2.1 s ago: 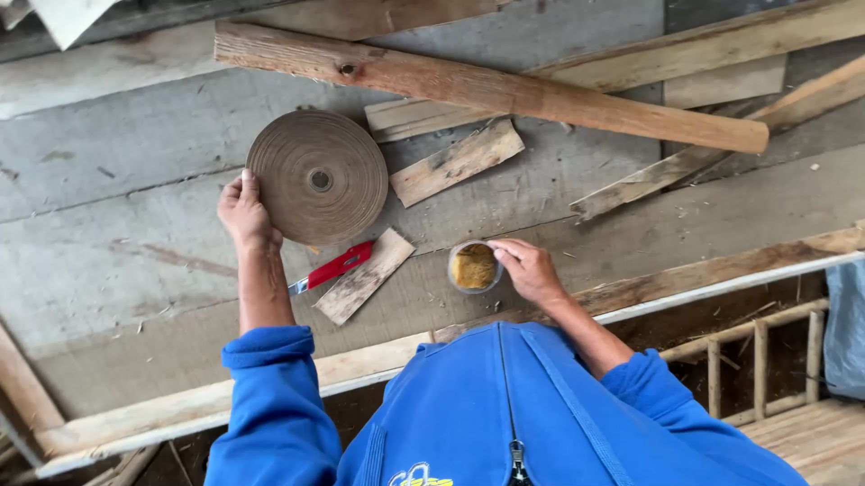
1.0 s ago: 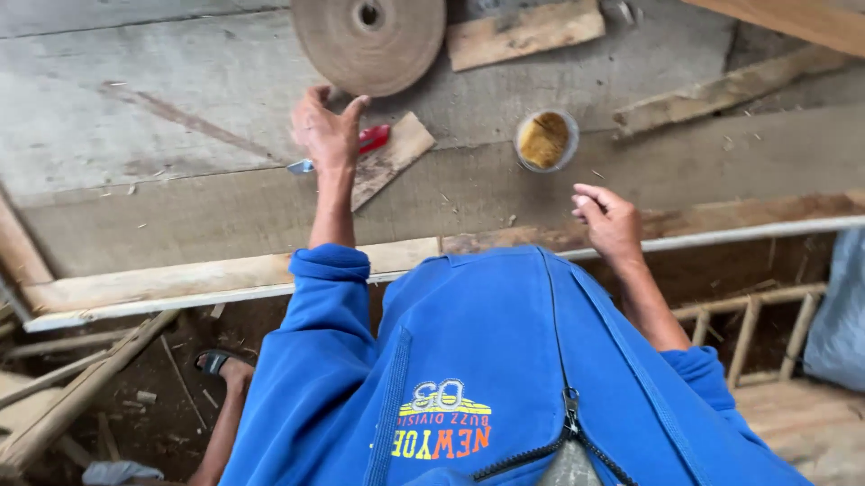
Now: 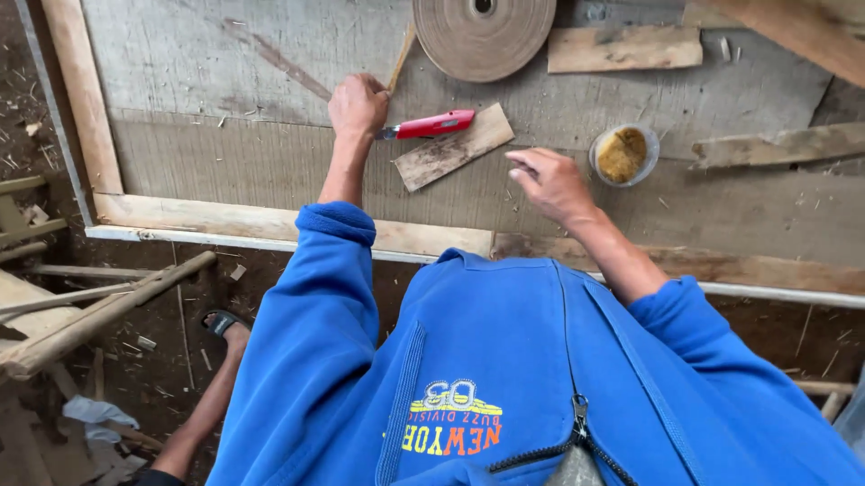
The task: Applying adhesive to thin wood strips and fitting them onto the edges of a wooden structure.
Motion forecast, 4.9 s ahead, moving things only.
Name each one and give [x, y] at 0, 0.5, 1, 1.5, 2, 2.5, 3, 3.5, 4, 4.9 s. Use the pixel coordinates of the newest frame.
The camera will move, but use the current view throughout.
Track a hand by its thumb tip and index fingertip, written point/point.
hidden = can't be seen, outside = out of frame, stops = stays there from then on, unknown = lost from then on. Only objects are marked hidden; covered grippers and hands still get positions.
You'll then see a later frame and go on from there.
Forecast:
red utility knife: [430, 126] [410, 125] [418, 116] [443, 73] [427, 68] [428, 71] [467, 100] [480, 104] stops
short piece of brown tape: hidden hidden hidden hidden hidden hidden [393, 68] [391, 68] [505, 128] [618, 167]
left hand: [386, 94]/[386, 93] [397, 65]/[381, 68] [391, 55]/[382, 58] [392, 55]/[382, 59] [391, 51]/[385, 57] [395, 51]/[388, 56] [401, 79]/[384, 65] [386, 88]/[380, 86] [492, 142]/[489, 141] [620, 177]/[603, 185]
right hand: [513, 171]/[506, 155] [441, 136]/[423, 113] [445, 118]/[429, 108] [455, 94]/[450, 65] [449, 88]/[436, 60] [451, 91]/[443, 65] [480, 116]/[476, 93] [508, 139]/[504, 107] [557, 159]/[563, 130] [641, 169]/[627, 157]

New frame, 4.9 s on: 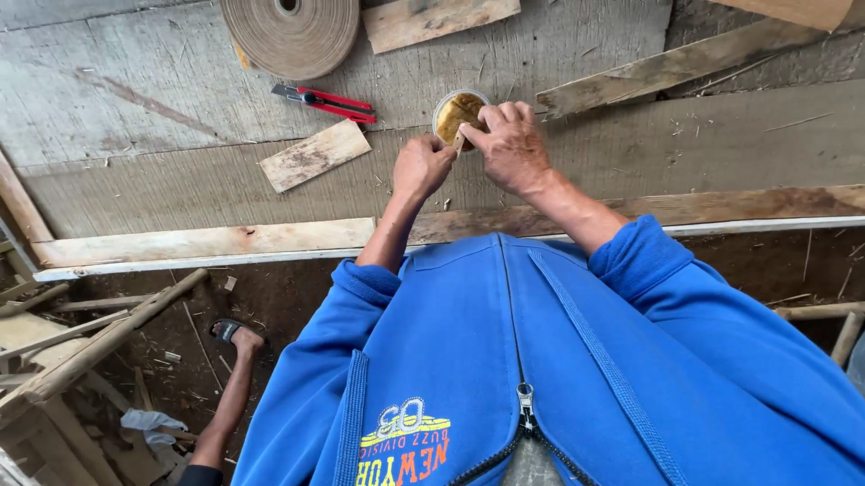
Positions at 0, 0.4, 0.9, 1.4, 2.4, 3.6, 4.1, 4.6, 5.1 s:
short piece of brown tape: [458, 140] [464, 130] hidden hidden outside outside outside outside outside
left hand: [457, 151]/[451, 160] [465, 133]/[430, 104] [460, 130]/[432, 97] [460, 135]/[440, 95] outside outside outside outside outside
right hand: [483, 137]/[465, 129] [486, 128]/[475, 124] [460, 123]/[467, 120] [462, 126]/[469, 125] outside outside outside outside outside

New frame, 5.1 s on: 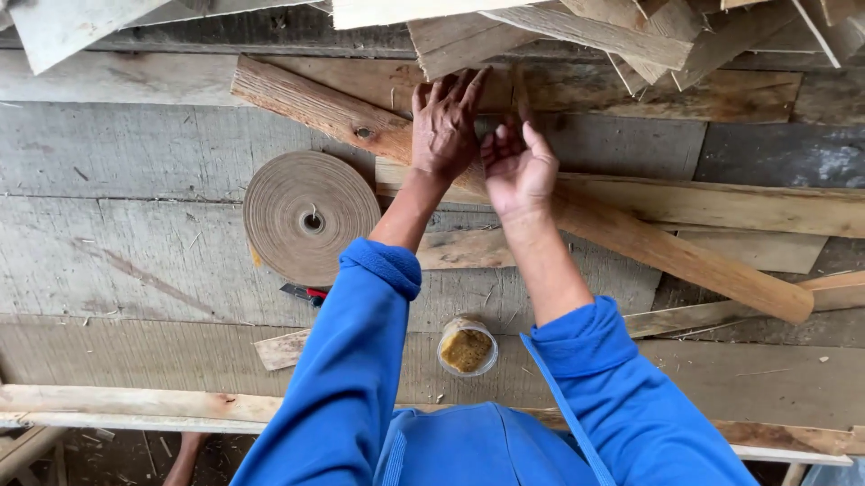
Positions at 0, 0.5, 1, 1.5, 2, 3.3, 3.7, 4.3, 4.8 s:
left hand: [483, 125]/[485, 65] [479, 107]/[501, 67] [488, 126]/[517, 66] [497, 117]/[517, 67] [491, 109]/[520, 64] [479, 117]/[494, 75] [482, 121]/[492, 75] [475, 116]/[489, 79] [417, 259]/[420, 240]
right hand: [522, 126]/[517, 118] [512, 125]/[506, 113] [514, 121]/[510, 110] [531, 129]/[513, 116] [506, 127]/[526, 77] [489, 126]/[506, 81] [480, 148]/[502, 99] [490, 121]/[510, 70] [491, 123]/[508, 68]

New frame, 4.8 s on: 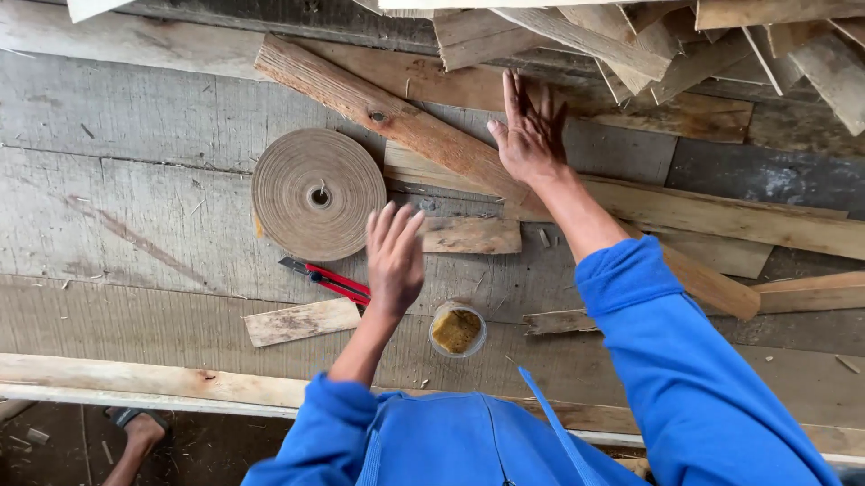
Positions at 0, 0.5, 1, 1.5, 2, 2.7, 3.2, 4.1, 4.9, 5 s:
brown tape roll: [319, 194] [319, 194] [319, 194] [319, 194] [319, 194] [319, 194] [319, 174] [336, 193] [406, 240] [433, 253]
long weathered wood strip: [561, 321] [561, 321] [561, 321] [561, 321] [561, 321] [561, 321] [561, 321] [701, 319] [766, 238] [807, 261]
left hand: [416, 235]/[421, 216] [401, 272]/[401, 250] [403, 266]/[398, 241] [396, 264]/[398, 246] [331, 345]/[326, 333] [285, 278]/[255, 260] [273, 161]/[255, 171] [262, 164]/[266, 173] [321, 227]/[318, 229] [356, 241]/[353, 237]
right hand: [490, 119]/[509, 71] [507, 97]/[528, 61] [530, 266]/[540, 239] [499, 350]/[501, 330] [492, 374]/[495, 376] [467, 381]/[473, 365] [526, 341]/[534, 329] [603, 296]/[639, 310] [664, 215]/[688, 222] [662, 226]/[688, 225]

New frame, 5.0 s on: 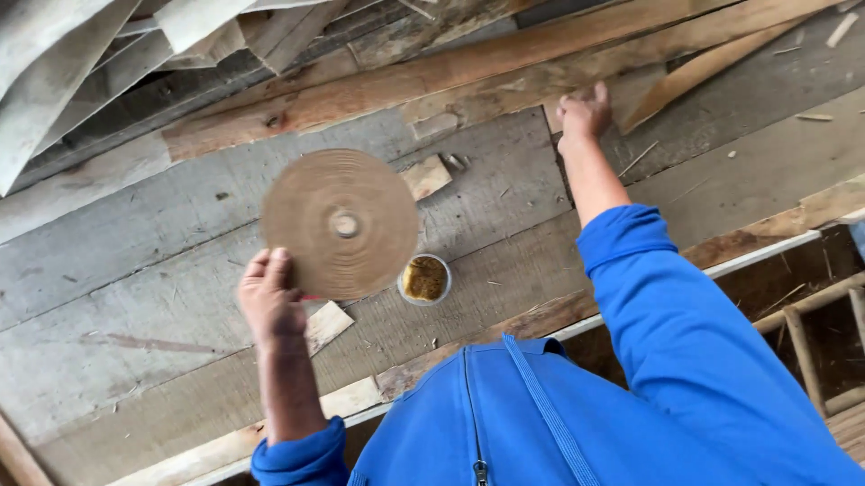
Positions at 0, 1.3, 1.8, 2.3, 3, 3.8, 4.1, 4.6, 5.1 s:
brown tape roll: [341, 224] [564, 219] [569, 222] [567, 222] [569, 224] [566, 225] [574, 209] [583, 201] [587, 196]
left hand: [284, 251]/[282, 249] [517, 233]/[507, 227] [541, 282]/[516, 248] [512, 268]/[511, 266] [483, 269]/[479, 269] [550, 273]/[543, 281] [576, 255]/[560, 267] [555, 242]/[552, 247] [543, 100]/[527, 54]
right hand: [565, 107]/[584, 92] [610, 223]/[615, 196] [619, 226]/[622, 198] [610, 222]/[625, 193] [595, 224]/[619, 181] [598, 218]/[616, 180] [597, 193]/[615, 154] [597, 184]/[608, 152] [643, 114]/[676, 112]

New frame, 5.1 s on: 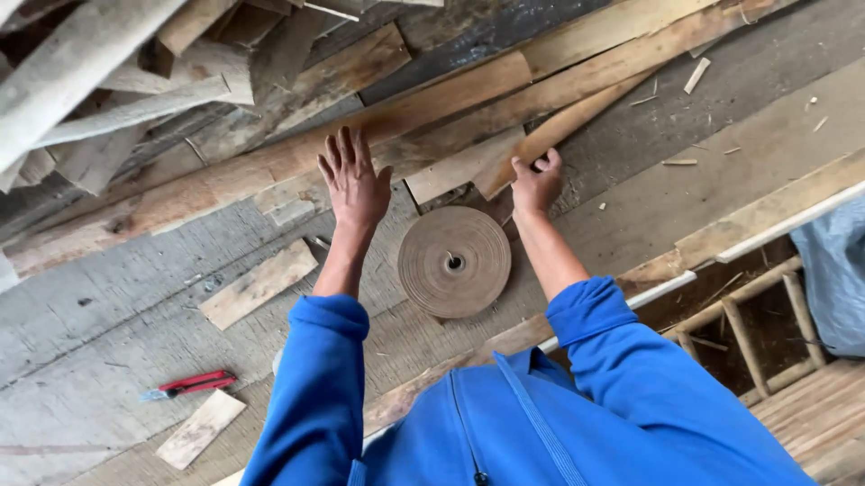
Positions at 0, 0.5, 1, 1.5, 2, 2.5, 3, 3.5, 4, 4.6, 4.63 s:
long reddish wood strips: [277, 165] [288, 163] [296, 188] [303, 222] [233, 244] [180, 200] outside hidden hidden hidden hidden
long weathered wood strip: [520, 105] [520, 105] [521, 88] [569, 84] [513, 65] [434, 28] outside hidden hidden hidden hidden
left hand: [389, 171]/[361, 129] [397, 130]/[369, 96] [393, 144]/[382, 123] [410, 150]/[402, 146] [340, 140]/[344, 97] [217, 116]/[220, 49] unknown
right hand: [517, 156]/[552, 150] [471, 146]/[487, 147] [477, 129]/[482, 132] [492, 115]/[513, 115] [482, 96]/[493, 63] [399, 82]/[409, 50] outside outside [523, 164]/[543, 133] [496, 161]/[521, 116] [498, 161]/[522, 116]

